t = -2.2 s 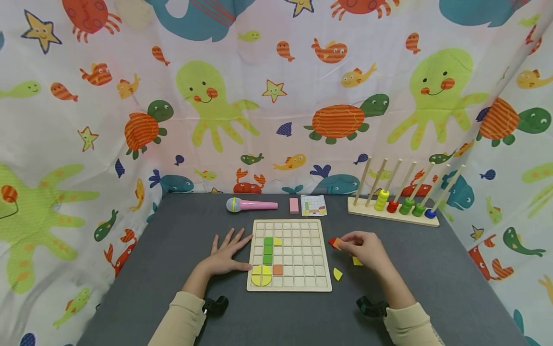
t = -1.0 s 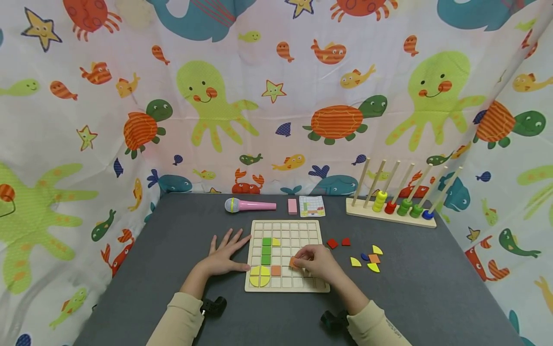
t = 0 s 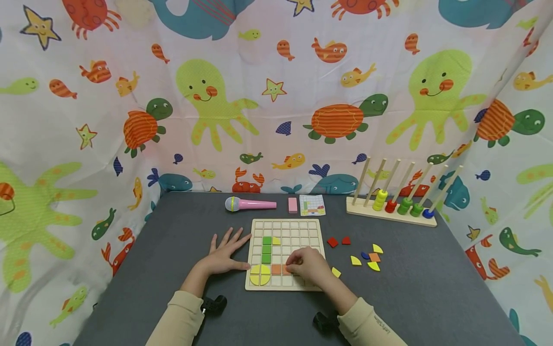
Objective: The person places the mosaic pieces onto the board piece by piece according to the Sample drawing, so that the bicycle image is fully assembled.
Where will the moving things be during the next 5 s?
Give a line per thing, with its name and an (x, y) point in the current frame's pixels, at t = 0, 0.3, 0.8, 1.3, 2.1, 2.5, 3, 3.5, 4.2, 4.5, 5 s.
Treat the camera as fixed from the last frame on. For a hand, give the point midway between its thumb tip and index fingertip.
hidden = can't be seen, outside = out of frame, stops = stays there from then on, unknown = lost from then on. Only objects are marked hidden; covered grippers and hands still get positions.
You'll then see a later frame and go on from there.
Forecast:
orange square tile: (374, 258) (374, 258) (374, 258) (374, 258) (374, 258) (374, 258) (374, 256) (375, 258) (364, 250) (353, 248) (331, 252)
right hand: (288, 266) (292, 262) (308, 251) (327, 243) (360, 241) (371, 248) (373, 253) (375, 255) (363, 249) (352, 245) (332, 248)

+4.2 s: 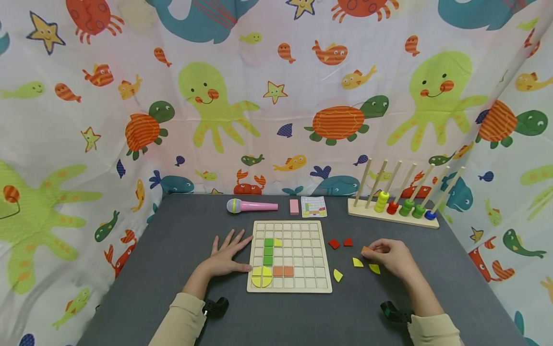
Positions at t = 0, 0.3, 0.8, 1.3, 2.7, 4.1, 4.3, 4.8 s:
orange square tile: (366, 252) (355, 250) (333, 254) (317, 260) (299, 271) stops
right hand: (365, 251) (354, 247) (334, 250) (317, 255) (299, 268) (341, 241) (347, 239) (350, 239)

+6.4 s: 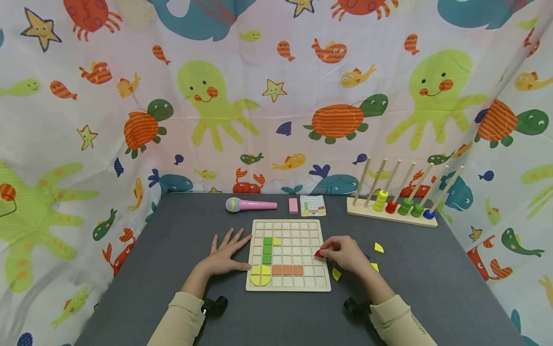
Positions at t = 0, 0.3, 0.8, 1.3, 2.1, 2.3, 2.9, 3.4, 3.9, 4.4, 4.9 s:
red quarter-circle tile: (319, 254) (312, 258) (308, 260) stops
red square tile: hidden hidden hidden hidden (332, 242) (332, 242) (336, 242) (331, 244) (321, 253) (318, 258) (317, 259)
right hand: (322, 250) (316, 253) (310, 256) (311, 253) (336, 237) (336, 237) (337, 242) (332, 241) (323, 250) (319, 255) (319, 256)

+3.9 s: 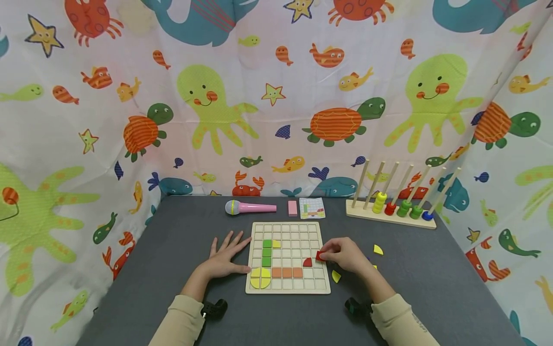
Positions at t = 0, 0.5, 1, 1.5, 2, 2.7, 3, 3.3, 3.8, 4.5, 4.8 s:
yellow quarter-circle tile: (335, 277) (335, 277) (335, 277) (335, 277) (335, 276) (338, 276) (333, 275) (326, 272) (308, 273) stops
right hand: (322, 252) (319, 257) (318, 258) (324, 256) (333, 268) (338, 276) (334, 273) (326, 267) (309, 268) stops

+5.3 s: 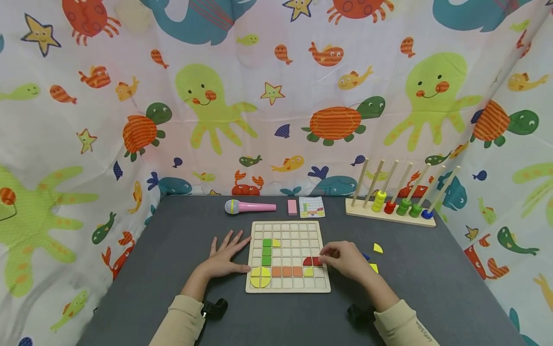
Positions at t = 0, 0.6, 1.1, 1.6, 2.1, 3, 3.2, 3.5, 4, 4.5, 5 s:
yellow quarter-circle tile: (378, 248) (378, 248) (378, 248) (377, 247) (377, 247) (353, 247) (345, 251) (334, 257) (323, 265) (318, 271) (318, 272)
right hand: (321, 256) (348, 247) (372, 245) (377, 245) (377, 248) (354, 247) (346, 250) (336, 256) (324, 262) (320, 266) (320, 269)

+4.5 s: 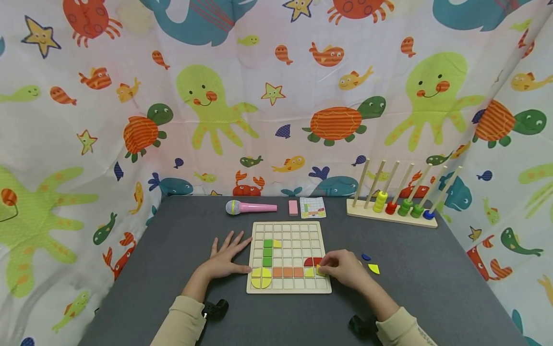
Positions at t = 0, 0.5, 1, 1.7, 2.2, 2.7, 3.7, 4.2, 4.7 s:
yellow quarter-circle tile: (374, 268) (374, 268) (374, 268) (374, 268) (374, 268) (374, 267) (353, 254) (336, 262) (323, 278)
right hand: (321, 267) (321, 269) (330, 262) (361, 256) (373, 260) (374, 266) (352, 249) (338, 257) (326, 271)

